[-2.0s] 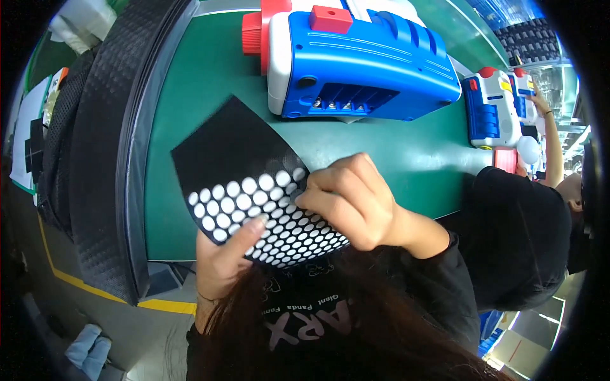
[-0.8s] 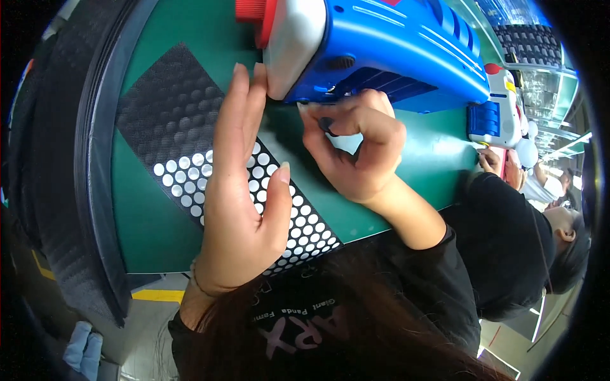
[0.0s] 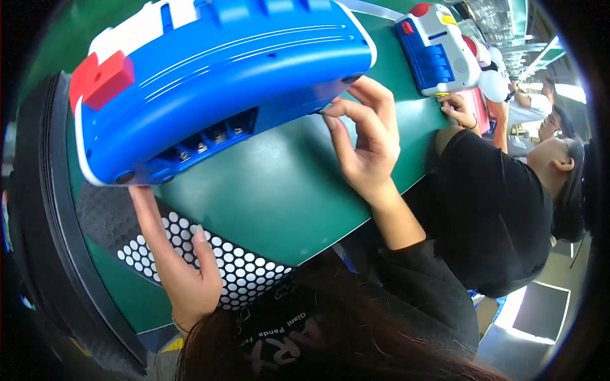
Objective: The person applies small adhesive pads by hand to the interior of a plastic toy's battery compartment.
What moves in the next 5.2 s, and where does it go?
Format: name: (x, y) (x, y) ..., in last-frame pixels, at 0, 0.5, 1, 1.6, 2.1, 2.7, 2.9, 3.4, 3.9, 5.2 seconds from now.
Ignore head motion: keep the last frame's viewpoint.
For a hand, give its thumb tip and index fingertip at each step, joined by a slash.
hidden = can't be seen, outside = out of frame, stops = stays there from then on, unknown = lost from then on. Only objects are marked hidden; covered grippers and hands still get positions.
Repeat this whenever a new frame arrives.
blue and white plastic toy: (214, 81) (214, 81) (214, 81) (222, 75) (331, 10) (418, 40) (413, 39) (410, 43) stops
small round black adhesive pad: (319, 112) (306, 114) (312, 109) hidden hidden hidden hidden hidden hidden hidden
left hand: (194, 235)/(138, 187) (195, 241)/(130, 187) (199, 231)/(130, 183) (206, 237)/(132, 192) (205, 223)/(140, 188) (229, 211)/(188, 173) (238, 213)/(201, 175) (222, 219)/(208, 178) (217, 224)/(199, 186) (213, 223)/(194, 183)
right hand: (328, 119)/(329, 108) (319, 120)/(320, 111) (382, 58)/(386, 47) outside/(263, 15) (459, 35)/outside (426, 64)/(458, 70) (423, 79)/(446, 83) (212, 122)/(210, 75) (136, 100)/(146, 87) (132, 97)/(148, 88)

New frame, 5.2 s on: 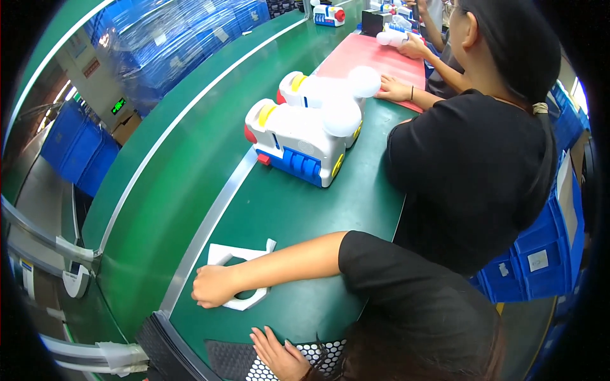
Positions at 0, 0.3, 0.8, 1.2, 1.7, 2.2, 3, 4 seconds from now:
left hand: (289, 341)/(265, 327) (287, 342)/(264, 326) (294, 334)/(272, 322) (293, 331)/(268, 319) (305, 314)/(257, 314) (263, 289)/(224, 289) (197, 243)/(196, 244) (205, 224)/(197, 220)
right hand: (203, 305)/(208, 296) (205, 303)/(208, 293) (210, 297)/(214, 289) (207, 293)/(211, 287) (208, 296)/(214, 288) (203, 274)/(209, 266) (198, 231)/(189, 229) (217, 228)/(206, 228)

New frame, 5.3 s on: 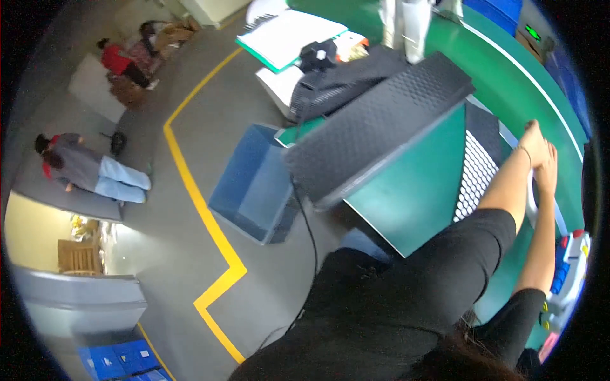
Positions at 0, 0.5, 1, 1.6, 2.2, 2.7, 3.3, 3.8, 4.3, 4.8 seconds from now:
left hand: (540, 158)/(536, 149) (535, 126)/(533, 123) (528, 127)/(527, 127) (525, 135)/(526, 136) (526, 142)/(527, 145) (524, 140)/(527, 143) stops
right hand: (539, 156)/(540, 141) (538, 133)/(536, 119) unknown

